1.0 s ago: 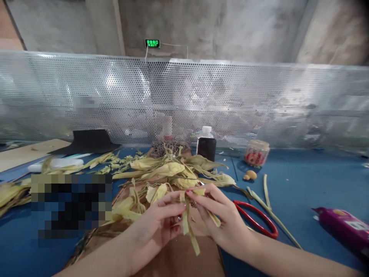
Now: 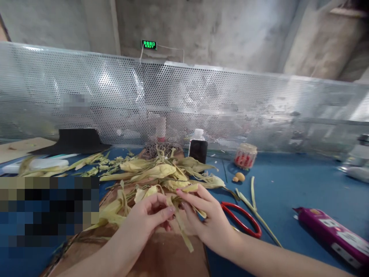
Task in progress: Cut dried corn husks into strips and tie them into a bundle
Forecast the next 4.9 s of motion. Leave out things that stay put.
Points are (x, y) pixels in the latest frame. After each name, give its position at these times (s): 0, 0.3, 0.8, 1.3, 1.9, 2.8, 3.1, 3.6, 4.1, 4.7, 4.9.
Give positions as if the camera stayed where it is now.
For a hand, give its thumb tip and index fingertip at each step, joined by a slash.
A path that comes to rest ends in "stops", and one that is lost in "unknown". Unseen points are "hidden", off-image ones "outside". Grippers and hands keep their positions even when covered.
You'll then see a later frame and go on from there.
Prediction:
small bundle of corn husk strips: (176, 205) (177, 204) (180, 204) (178, 205) (178, 200) (175, 209) (175, 210) (177, 203) (177, 198) stops
left hand: (179, 207)/(173, 211) (177, 206)/(172, 208) (173, 197)/(179, 201) (173, 199)/(180, 200) (176, 199)/(175, 200) (174, 207)/(174, 207) (175, 206)/(175, 208) (176, 207)/(172, 214) (179, 198)/(172, 205) (181, 203)/(173, 204) (181, 201)/(179, 197)
right hand: (188, 205)/(174, 192) (179, 213)/(173, 193) (182, 210)/(172, 192) (181, 218)/(170, 191) (182, 210)/(172, 188) (181, 219)/(168, 195) (176, 226)/(167, 196) (177, 210)/(173, 199) (180, 201)/(177, 193) (182, 198)/(178, 192) (183, 199)/(178, 193)

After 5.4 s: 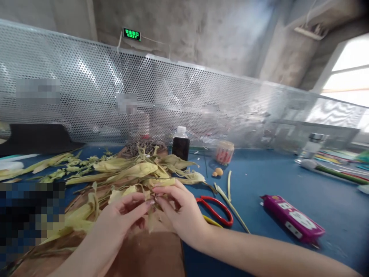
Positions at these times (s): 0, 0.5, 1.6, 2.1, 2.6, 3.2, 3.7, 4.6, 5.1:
small bundle of corn husk strips: (151, 202) (147, 201) (153, 199) (155, 201) (150, 203) (151, 207) (145, 208) (148, 205) (148, 205)
left hand: (156, 202)/(154, 198) (150, 198)/(147, 193) (156, 204)/(153, 206) (158, 212)/(153, 214) (156, 207)/(150, 204) (157, 214)/(153, 210) (153, 210)/(150, 202) stops
right hand: (161, 199)/(152, 194) (168, 230)/(148, 189) (156, 202)/(162, 201) (159, 204)/(166, 206) (159, 216)/(153, 205) (165, 204)/(152, 196) (162, 214)/(144, 203) (159, 209)/(151, 212) (159, 208)/(151, 212)

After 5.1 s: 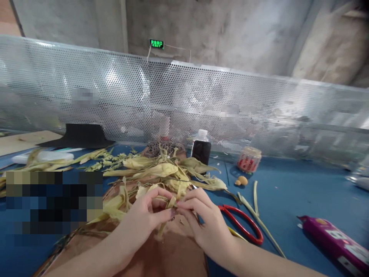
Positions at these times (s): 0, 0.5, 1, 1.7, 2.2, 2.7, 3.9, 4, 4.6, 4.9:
small bundle of corn husk strips: (173, 203) (172, 207) (174, 206) (177, 206) (178, 208) (175, 207) (178, 202) (179, 200) (183, 198) (181, 202)
left hand: (179, 210)/(174, 202) (180, 216)/(176, 205) (179, 214)/(175, 203) (181, 214)/(177, 208) (179, 204)/(184, 209) (172, 196)/(173, 206) (168, 193)/(168, 197) (170, 194)/(169, 191) (178, 212)/(178, 185) (178, 214)/(180, 187)
right hand: (184, 208)/(177, 211) (178, 212)/(175, 210) (181, 205)/(178, 187) (179, 203)/(175, 200) (179, 204)/(183, 207) (182, 199)/(185, 208) (191, 196)/(191, 205) (191, 196)/(191, 204) (193, 192)/(194, 199) (191, 195)/(192, 203)

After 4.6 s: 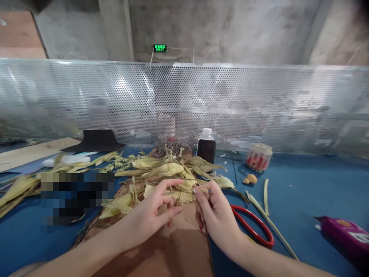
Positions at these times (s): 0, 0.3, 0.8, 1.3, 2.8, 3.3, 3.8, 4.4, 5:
small bundle of corn husk strips: (186, 195) (184, 198) (177, 204) (177, 209) (182, 232) (183, 234) (181, 218) (179, 209) (177, 208)
left hand: (181, 208)/(182, 182) (181, 210)/(184, 185) (173, 190)/(177, 196) (186, 215)/(182, 207) (189, 241)/(183, 245) (191, 241)/(184, 249) (189, 220)/(184, 229) (182, 204)/(180, 213) (181, 204)/(178, 211)
right hand: (196, 189)/(197, 196) (193, 192)/(195, 200) (182, 203)/(185, 209) (185, 204)/(187, 213) (179, 207)/(179, 210) (180, 208)/(183, 207) (185, 189)/(183, 195) (176, 221)/(185, 233) (177, 219)/(189, 235)

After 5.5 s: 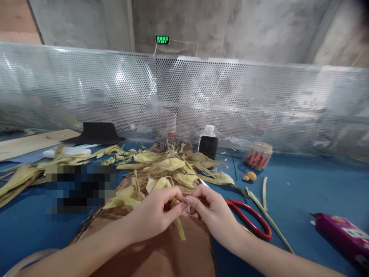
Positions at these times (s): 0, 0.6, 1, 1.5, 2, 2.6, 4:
small bundle of corn husk strips: (179, 205) (182, 204) (178, 202) (184, 202) (189, 200) (186, 201) (194, 199)
left hand: (187, 204)/(184, 212) (186, 207)/(181, 216) (183, 204)/(181, 174) (178, 210)/(176, 171) unknown
right hand: (186, 196)/(192, 206) (192, 192)/(199, 205) (178, 204)/(177, 186) (177, 211)/(175, 196) (182, 204)/(189, 172) (180, 211)/(179, 190) (187, 198)/(188, 202)

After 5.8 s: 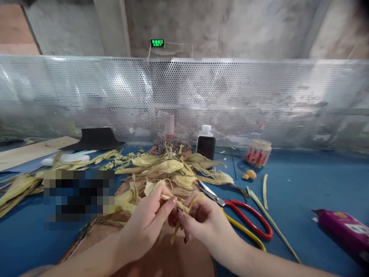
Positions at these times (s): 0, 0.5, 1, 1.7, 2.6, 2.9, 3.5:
left hand: (174, 199)/(172, 209) (173, 195)/(172, 203) (174, 196)/(174, 203) (186, 211)/(187, 189) (185, 213)/(185, 195) (185, 218)/(190, 201) (184, 209)/(186, 209)
right hand: (175, 212)/(185, 217) (179, 208)/(181, 208) (187, 193)/(188, 206) (188, 194)/(183, 192) (190, 197)/(189, 182) (190, 197)/(189, 182) (186, 201)/(185, 186)

